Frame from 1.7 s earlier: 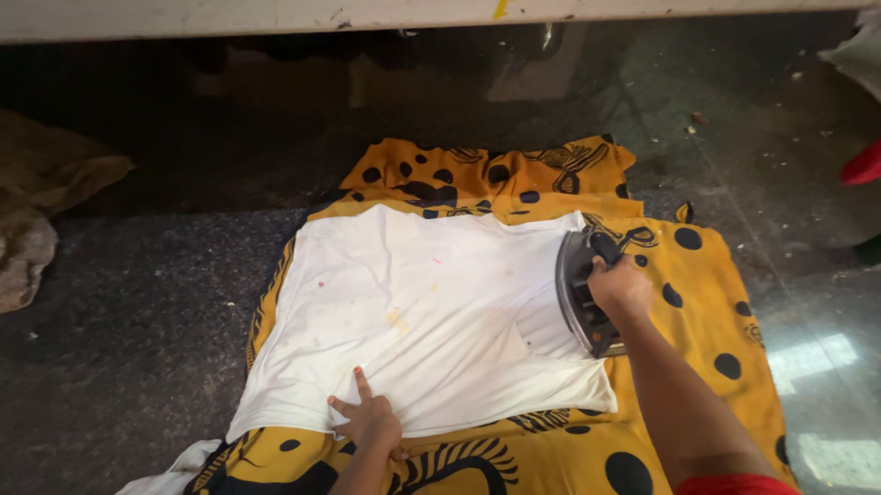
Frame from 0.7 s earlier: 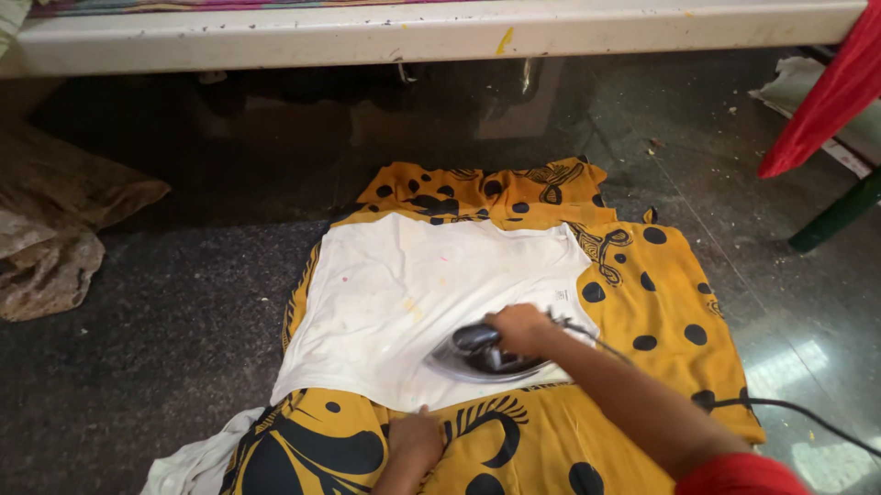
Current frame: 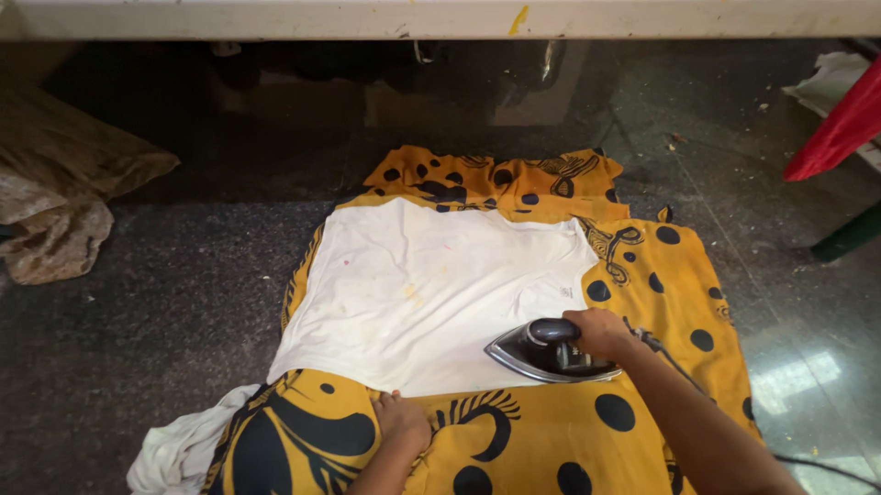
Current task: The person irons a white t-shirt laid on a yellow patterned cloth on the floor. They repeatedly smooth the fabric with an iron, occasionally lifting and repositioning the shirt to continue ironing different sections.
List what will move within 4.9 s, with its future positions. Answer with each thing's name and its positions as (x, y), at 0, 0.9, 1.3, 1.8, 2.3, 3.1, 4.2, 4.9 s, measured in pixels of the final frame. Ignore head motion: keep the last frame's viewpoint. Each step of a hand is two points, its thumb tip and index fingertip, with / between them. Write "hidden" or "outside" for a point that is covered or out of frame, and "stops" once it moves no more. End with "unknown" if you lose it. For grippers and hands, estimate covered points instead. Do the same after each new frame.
black and silver clothes iron: (551, 352) (471, 334) (532, 322) (512, 335) (534, 293) (534, 331) (563, 306) (505, 320)
left hand: (422, 420)/(411, 411) (419, 424)/(408, 412) (417, 420)/(410, 411) (424, 402)/(432, 385) (424, 412)/(434, 385) (422, 407)/(431, 386) (426, 409)/(433, 390) (429, 405)/(435, 390)
right hand: (574, 340)/(568, 327) (473, 325)/(487, 309) (528, 305)/(552, 302) (506, 327)/(532, 314) (528, 270)/(556, 276) (532, 322)/(560, 313) (556, 281)/(567, 294) (496, 301)/(512, 317)

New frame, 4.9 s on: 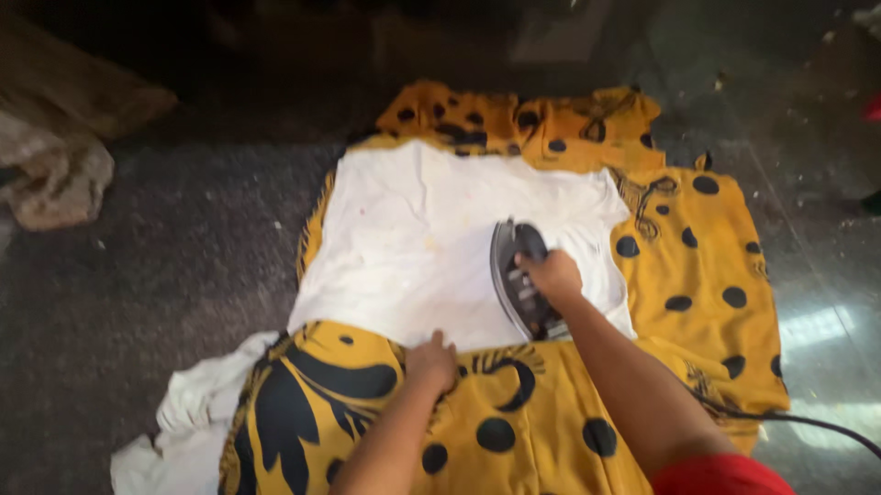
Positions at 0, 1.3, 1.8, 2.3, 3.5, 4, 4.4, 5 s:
black and silver clothes iron: (524, 279) (573, 275) (576, 257) (583, 240) (597, 254) (610, 240) (633, 258) (632, 298)
left hand: (444, 363)/(450, 348) (437, 371)/(444, 350) (436, 377)/(438, 360) (438, 379)/(433, 363) (437, 376)/(440, 357) stops
right hand: (516, 260)/(532, 276) (571, 255)/(587, 278) (575, 236)/(596, 243) (582, 217)/(604, 227) (596, 228)/(616, 240) (611, 217)/(635, 226) (640, 239)/(663, 241) (618, 283)/(631, 282)

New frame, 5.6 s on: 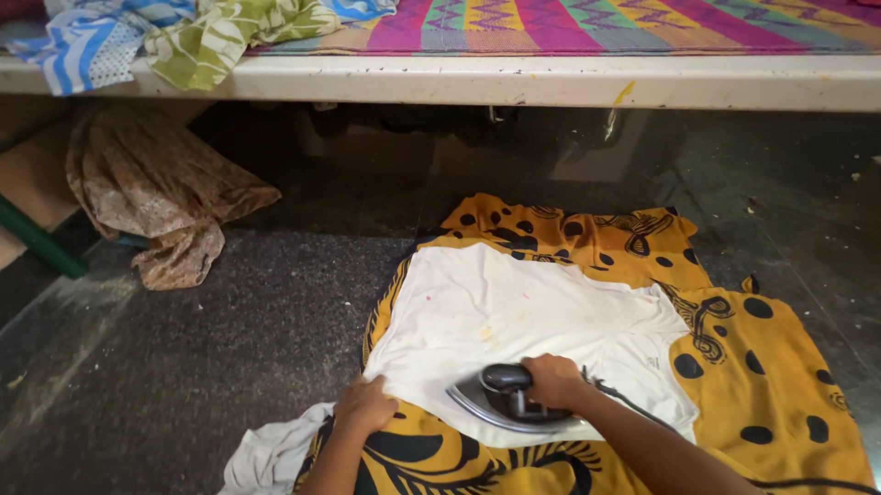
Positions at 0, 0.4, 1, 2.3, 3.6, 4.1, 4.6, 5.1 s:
black and silver clothes iron: (512, 399) (541, 400) (482, 395) (596, 379) (592, 310) (588, 370) (582, 378) (578, 327)
left hand: (397, 400)/(379, 378) (382, 389)/(363, 373) (362, 382)/(369, 370) (381, 374)/(380, 362) (550, 469)/(542, 432) (551, 469)/(539, 441) (543, 483)/(538, 462) (551, 471)/(537, 454)
right hand: (531, 393)/(528, 375) (559, 388)/(553, 376) (490, 398)/(494, 375) (590, 350)/(614, 358) (597, 273)/(608, 285) (587, 329)/(593, 337) (582, 343)/(601, 341) (579, 293)/(599, 296)

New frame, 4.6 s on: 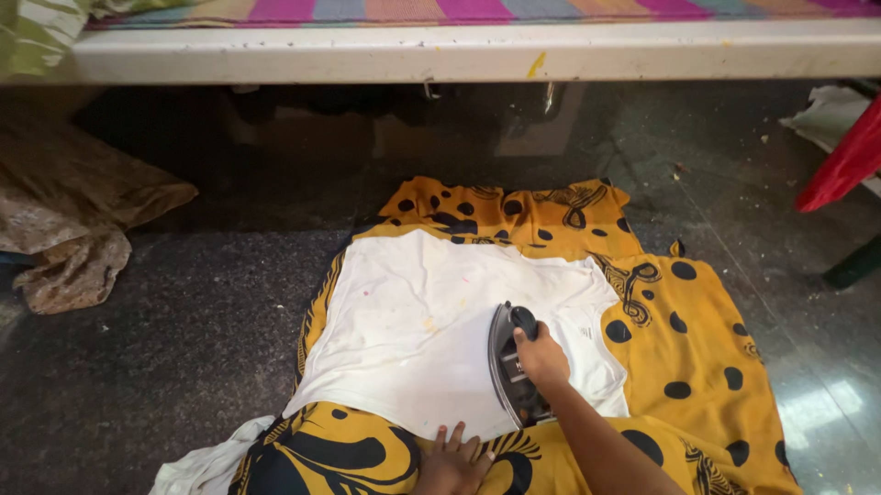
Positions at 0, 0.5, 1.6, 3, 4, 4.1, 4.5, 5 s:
black and silver clothes iron: (519, 363) (515, 311) (501, 360) (499, 303) (498, 347) (497, 340) (497, 299) (494, 271)
left hand: (486, 469)/(483, 448) (492, 459)/(480, 441) (495, 452)/(479, 443) (488, 459)/(468, 448) (487, 455)/(468, 429) stops
right hand: (517, 329)/(536, 324) (514, 277)/(534, 278) (497, 334)/(512, 320) (494, 270)/(514, 275) (493, 314)/(517, 314) (492, 308)/(515, 308) (493, 266)/(516, 270) (493, 241)/(520, 242)

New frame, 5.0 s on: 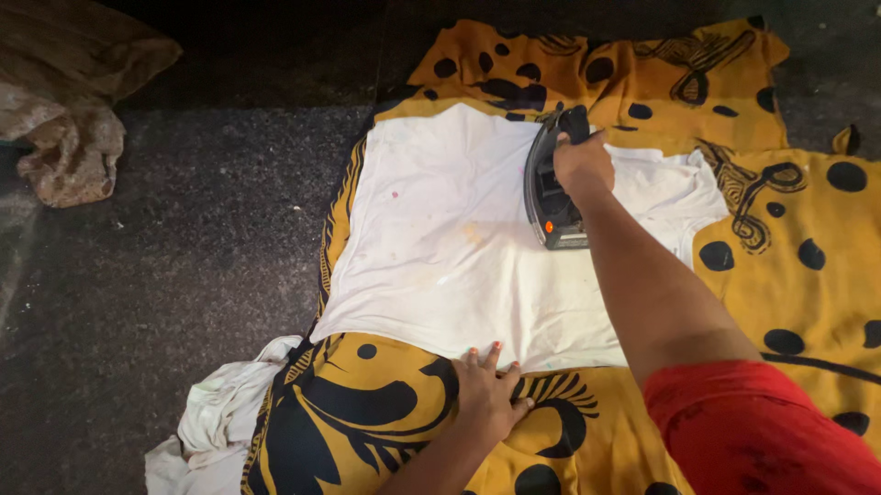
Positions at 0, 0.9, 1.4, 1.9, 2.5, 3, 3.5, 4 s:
black and silver clothes iron: (559, 179) (561, 300) (561, 266) (561, 195) (554, 261) (535, 315) (535, 252) (524, 167)
left hand: (532, 405)/(515, 366) (532, 408)/(512, 374) (536, 418)/(512, 386) (536, 412)/(515, 373) (537, 416)/(514, 385) (534, 419)/(511, 387) (540, 423)/(506, 408) (550, 423)/(516, 409)
right hand: (562, 136)/(602, 135) (555, 253)/(567, 282) (556, 218)/(581, 241) (560, 148)/(582, 172) (543, 214)/(562, 253) (525, 274)/(554, 285) (527, 209)/(562, 224) (517, 123)/(555, 130)

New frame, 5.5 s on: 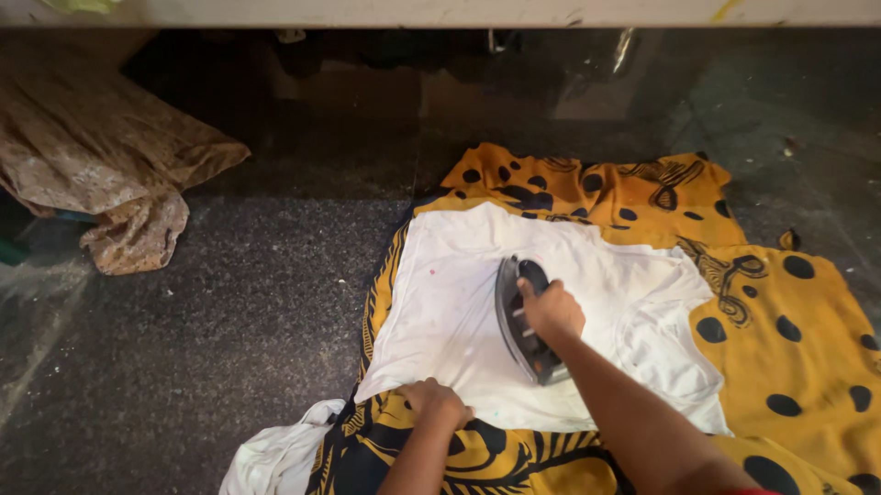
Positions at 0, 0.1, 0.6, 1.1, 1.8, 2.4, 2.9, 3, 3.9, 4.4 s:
black and silver clothes iron: (529, 318) (525, 303) (514, 252) (526, 310) (507, 330) (516, 261) (478, 320) (468, 319) (467, 274) (452, 279)
left hand: (473, 411)/(441, 400) (473, 407)/(441, 396) (471, 398)/(439, 391) (465, 395)/(433, 369) (434, 394)/(428, 389) (441, 398)/(429, 387) (438, 393)/(419, 384) (439, 397)/(418, 388) (443, 405)/(413, 385) (440, 409)/(414, 395)
right hand: (519, 281)/(550, 296) (519, 266)/(548, 280) (506, 215)/(533, 227) (519, 300)/(542, 294) (493, 315)/(521, 308) (503, 238)/(529, 242) (483, 324)/(484, 294) (471, 322)/(481, 295) (453, 274)/(469, 256) (439, 274)/(462, 256)

